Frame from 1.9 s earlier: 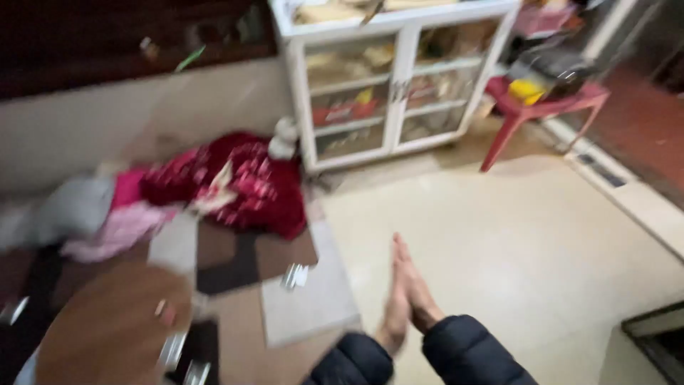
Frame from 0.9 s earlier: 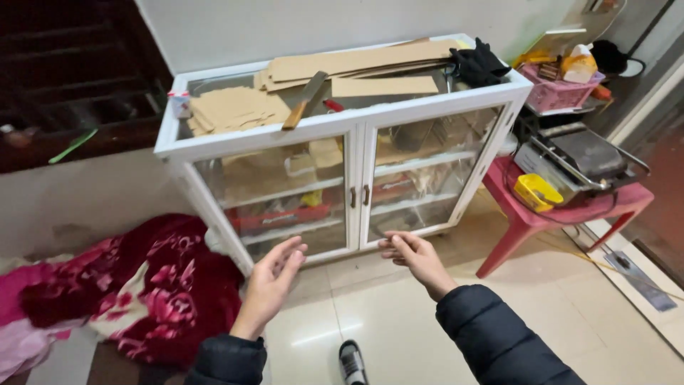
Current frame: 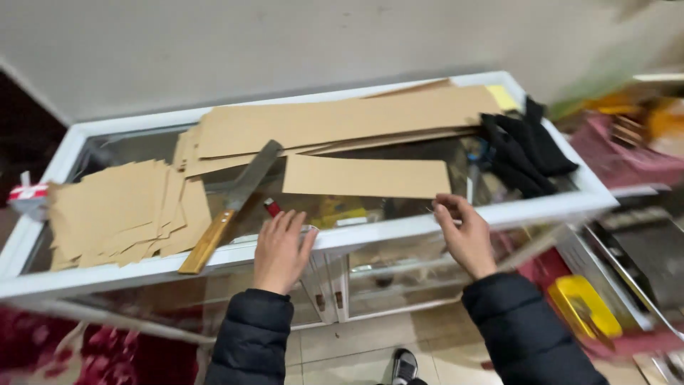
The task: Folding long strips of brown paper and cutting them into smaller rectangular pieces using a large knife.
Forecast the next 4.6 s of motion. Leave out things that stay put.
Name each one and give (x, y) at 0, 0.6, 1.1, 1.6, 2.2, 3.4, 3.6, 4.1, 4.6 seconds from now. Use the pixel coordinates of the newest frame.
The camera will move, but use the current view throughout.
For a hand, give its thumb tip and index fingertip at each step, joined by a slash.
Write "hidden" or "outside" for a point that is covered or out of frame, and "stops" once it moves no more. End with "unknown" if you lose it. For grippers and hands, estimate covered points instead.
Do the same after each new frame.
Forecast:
short brown paper strip: (366, 176) (361, 181) (371, 182) (353, 176) (348, 175) (376, 189) stops
left hand: (316, 231)/(304, 214) (308, 182)/(281, 177) (302, 183)/(293, 180) (285, 157)/(293, 158) (296, 158)/(304, 164) (366, 188)/(361, 169) (350, 193)/(350, 172) (351, 195)/(346, 174) (351, 198)/(346, 176)
right hand: (438, 209)/(439, 198) (406, 194)/(412, 157) (415, 186)/(425, 174) (409, 191)/(407, 192) (422, 183)/(421, 191) (411, 189)/(412, 195) stops

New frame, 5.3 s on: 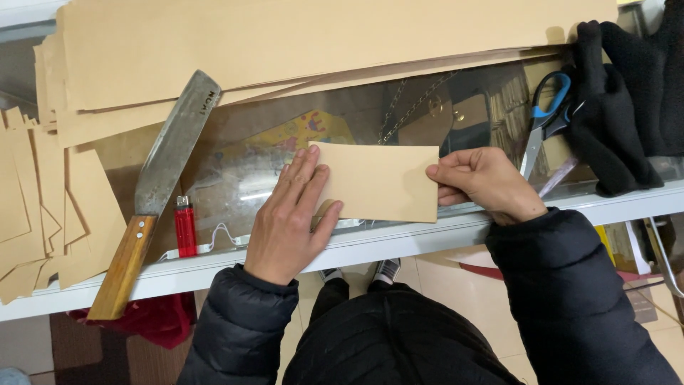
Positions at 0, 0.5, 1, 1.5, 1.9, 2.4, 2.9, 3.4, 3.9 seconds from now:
red lighter: (186, 227) (186, 227) (186, 227) (186, 227) (186, 227) (186, 214) (268, 202) (294, 136) (292, 161)
left hand: (340, 205)/(326, 172) (340, 205)/(325, 173) (342, 207)/(327, 175) (335, 210)/(329, 176) (328, 217)/(317, 160) (193, 232)/(176, 217) (283, 213)/(282, 187) (299, 146)/(300, 132) (299, 172)/(299, 157)
right hand: (429, 171)/(429, 175) (429, 170)/(429, 175) (431, 171)/(430, 175) (434, 170)/(435, 173) (332, 185)/(336, 164) (335, 192)/(337, 166) (315, 198)/(321, 163) (319, 201)/(323, 168) (328, 189)/(320, 168)

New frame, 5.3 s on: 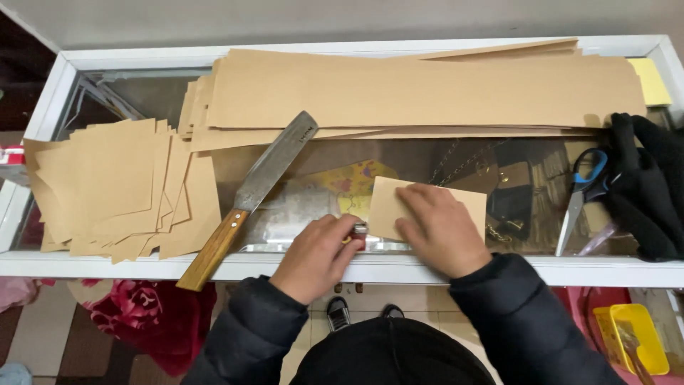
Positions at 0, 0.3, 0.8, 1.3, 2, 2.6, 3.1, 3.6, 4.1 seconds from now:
short brown paper strip: (427, 214) (422, 216) (410, 219) (413, 210) (473, 192) (457, 200) (415, 217) (421, 220) (443, 216)
large knife with wooden handle: (247, 200) (247, 200) (247, 200) (248, 201) (309, 214) (324, 215) (352, 196) (358, 204) (311, 219)
red lighter: (356, 232) (316, 223) (319, 228) stops
left hand: (360, 247)/(364, 230) (317, 226)/(307, 198) (358, 225)/(336, 181) (267, 213)/(250, 188) (308, 243)/(289, 216) (319, 240)/(301, 213) (344, 222)/(329, 197) (347, 228)/(335, 199) (305, 245)/(288, 215)
right hand: (400, 222)/(396, 192) (416, 228)/(443, 181) (418, 216)/(428, 206) (421, 221)/(425, 225) (481, 199)/(470, 209) (468, 210)/(461, 215) (422, 229)/(430, 236) (430, 231)/(438, 236) (458, 226)/(458, 234)

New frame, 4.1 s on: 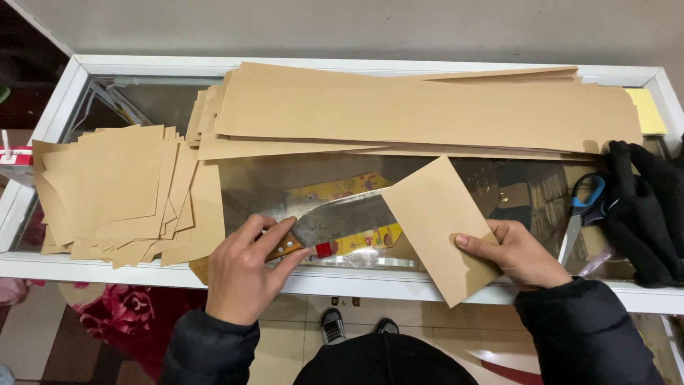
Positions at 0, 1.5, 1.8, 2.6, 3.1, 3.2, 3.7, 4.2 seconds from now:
short brown paper strip: (444, 230) (411, 251) (425, 255) (392, 211) (223, 199) (173, 191) (142, 186) (142, 186)
large knife with wooden handle: (314, 227) (351, 229) (316, 219) (247, 224) (247, 223) (247, 223) (247, 223) (240, 221)
left hand: (308, 252)/(292, 223) (339, 253)/(331, 221) (303, 247)/(293, 220) (254, 238)/(228, 211) (186, 227)/(149, 189) (134, 221)/(92, 182) (164, 233)/(157, 219) (229, 249)/(218, 223)
right hand: (458, 240)/(458, 248) (418, 262)/(428, 267) (435, 265)/(445, 270) (399, 223)/(392, 237) (349, 224)/(333, 222) (352, 217)/(335, 216) (379, 146)/(382, 118) (379, 132)/(381, 131)

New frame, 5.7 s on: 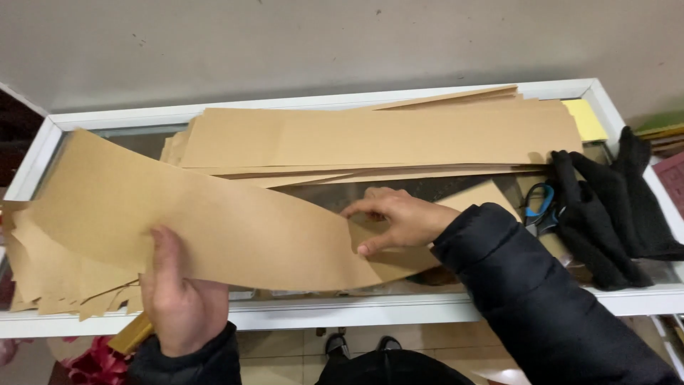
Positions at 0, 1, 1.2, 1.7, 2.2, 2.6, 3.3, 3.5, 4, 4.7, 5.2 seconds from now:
long brown paper strip: (299, 241) (274, 238) (287, 220) (372, 237) (372, 249) (371, 251) (370, 252) (371, 251) (448, 251) (441, 248) (451, 250)
left hand: (156, 230)/(180, 193) (118, 205)/(97, 235) (134, 172)/(136, 167) (396, 273)/(424, 235) (426, 277)/(424, 242) (428, 280)/(426, 248) (429, 282)/(427, 249) (429, 284)/(428, 251) (371, 262)/(369, 232) (356, 276)/(354, 237) (327, 257)/(322, 225)
right hand: (360, 255)/(340, 217) (535, 282)/(528, 278) (533, 273)/(529, 273) (478, 253)/(469, 250) (481, 259)/(479, 264) (477, 265)/(477, 269) (480, 266)/(480, 271) (480, 267)/(479, 271) (565, 257)/(564, 262) (499, 221)/(502, 210) (350, 243)/(345, 225)

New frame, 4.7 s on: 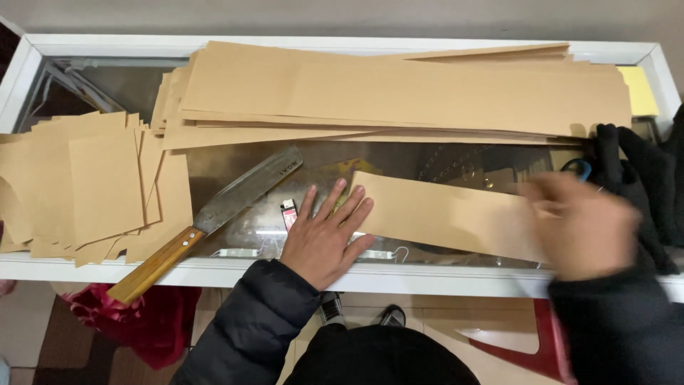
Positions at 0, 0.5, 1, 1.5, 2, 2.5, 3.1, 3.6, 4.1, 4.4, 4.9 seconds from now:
red lighter: (291, 219) (300, 213) (309, 207) (344, 196) (352, 153) (346, 197) (349, 189) (351, 177) (303, 218) stops
long brown paper strip: (460, 216) (461, 216) (463, 214) (467, 214) (468, 213) (467, 216) (466, 216) (468, 219) (467, 218) (460, 226) (445, 236)
left hand: (373, 240)/(372, 199) (342, 217)/(338, 183) (319, 214)/(313, 197) (344, 206)/(353, 190) (349, 162)/(350, 146) (341, 209)/(346, 196) (347, 203)/(350, 190) (348, 189)/(351, 176) (305, 226)/(303, 201) (299, 219)/(299, 197) (319, 229)/(304, 187)
right hand: (529, 192)/(534, 182) (367, 204)/(362, 184) (368, 208)/(364, 188) (367, 214)/(364, 197) (366, 213)/(364, 197) (366, 215)/(365, 198) (366, 218)/(365, 197) (369, 219)/(367, 198) (416, 223)/(437, 175) (407, 227)/(436, 172) (417, 222)/(422, 211)

